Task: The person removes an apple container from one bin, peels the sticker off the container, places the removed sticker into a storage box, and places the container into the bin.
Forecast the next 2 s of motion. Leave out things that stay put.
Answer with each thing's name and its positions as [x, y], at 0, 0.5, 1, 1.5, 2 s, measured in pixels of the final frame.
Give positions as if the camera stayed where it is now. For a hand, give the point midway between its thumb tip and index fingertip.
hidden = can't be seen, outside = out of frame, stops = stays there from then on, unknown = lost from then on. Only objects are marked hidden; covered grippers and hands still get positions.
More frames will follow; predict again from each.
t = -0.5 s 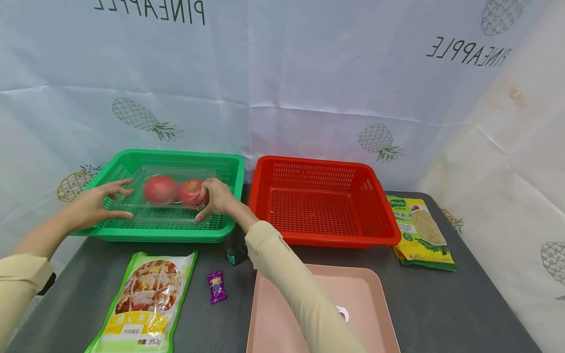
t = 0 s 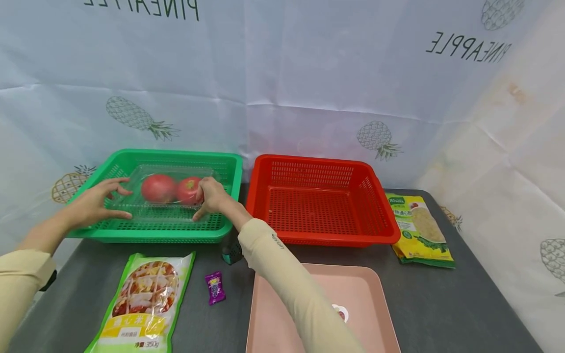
right hand: [192, 212] [194, 211] [197, 210] [197, 209] [216, 195]

